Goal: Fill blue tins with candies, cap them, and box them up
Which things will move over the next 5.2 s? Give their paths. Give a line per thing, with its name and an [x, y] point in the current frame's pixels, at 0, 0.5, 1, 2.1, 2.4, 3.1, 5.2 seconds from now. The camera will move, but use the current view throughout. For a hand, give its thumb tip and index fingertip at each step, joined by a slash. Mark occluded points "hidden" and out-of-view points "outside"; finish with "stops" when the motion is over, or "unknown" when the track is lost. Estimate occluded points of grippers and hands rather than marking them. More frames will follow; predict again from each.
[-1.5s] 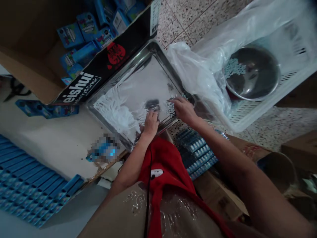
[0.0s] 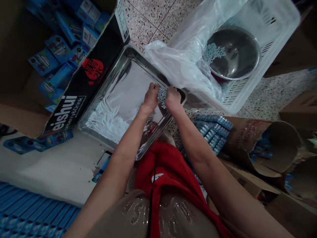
handful of light blue candies: [162, 97] [166, 97] [172, 99] [242, 59] hidden hidden hidden
left hand: [163, 100]/[160, 89] [163, 90]/[161, 84] [172, 94]/[176, 91] [236, 52]/[257, 61] unknown
right hand: [170, 94]/[169, 91] [162, 106]/[172, 101] [156, 91]/[149, 87] unknown

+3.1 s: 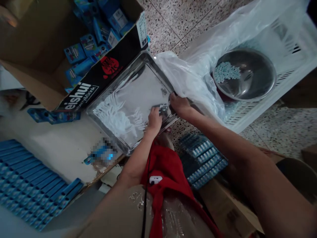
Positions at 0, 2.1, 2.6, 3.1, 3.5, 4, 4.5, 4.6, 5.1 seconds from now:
small bunch of light blue candies: [164, 109] [165, 106] [166, 105] [166, 105] [166, 106] [163, 108] [163, 106] [162, 109] [168, 102]
left hand: [160, 117]/[161, 110] [162, 114]/[163, 112] [168, 112]/[169, 112] [193, 110]/[194, 111] [166, 111]/[169, 108] [162, 112]/[164, 110] [156, 92]/[155, 93] [161, 89]/[160, 84] [161, 85]/[160, 89]
right hand: [175, 102]/[169, 97] [175, 111]/[173, 109] [177, 113]/[173, 113] unknown

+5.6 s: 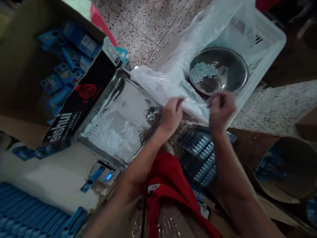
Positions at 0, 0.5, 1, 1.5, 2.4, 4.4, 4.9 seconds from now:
left hand: [179, 101]/[186, 98] [138, 159]/[140, 156] [134, 170]/[135, 166] [132, 188]/[132, 184] [85, 203]/[88, 197] [123, 191]/[124, 190] [106, 190]/[102, 190]
right hand: [188, 101]/[187, 97] [166, 112]/[164, 112] [191, 104]/[192, 95] [143, 143]/[138, 137] unknown

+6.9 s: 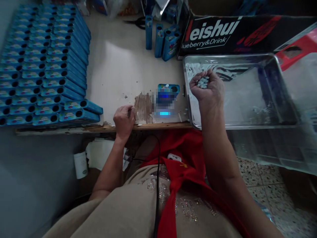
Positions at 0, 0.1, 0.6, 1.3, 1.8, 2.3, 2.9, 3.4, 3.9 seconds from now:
handful of light blue candies: [203, 82] [203, 79] [198, 77] [197, 75] [187, 71] [189, 76] [191, 83] [186, 82] [209, 83]
left hand: [133, 109]/[134, 108] [133, 109]/[134, 109] [135, 107]/[135, 106] [174, 85]/[172, 85] [144, 86]/[142, 84] [144, 90]/[141, 89] [143, 97]/[141, 93] [144, 101]/[142, 94] [143, 101]/[141, 94]
right hand: [209, 61]/[210, 71] [209, 60]/[208, 69] [201, 56]/[198, 66] [200, 53]/[197, 63] [186, 47]/[181, 63] unknown

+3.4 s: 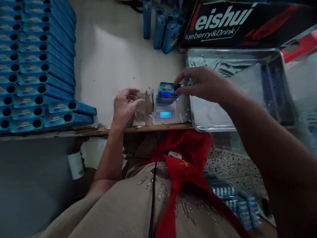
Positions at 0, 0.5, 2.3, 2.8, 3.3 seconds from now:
handful of light blue candies: [190, 82] [213, 84] hidden hidden hidden
right hand: [175, 93]/[178, 87] [210, 81]/[215, 74] unknown

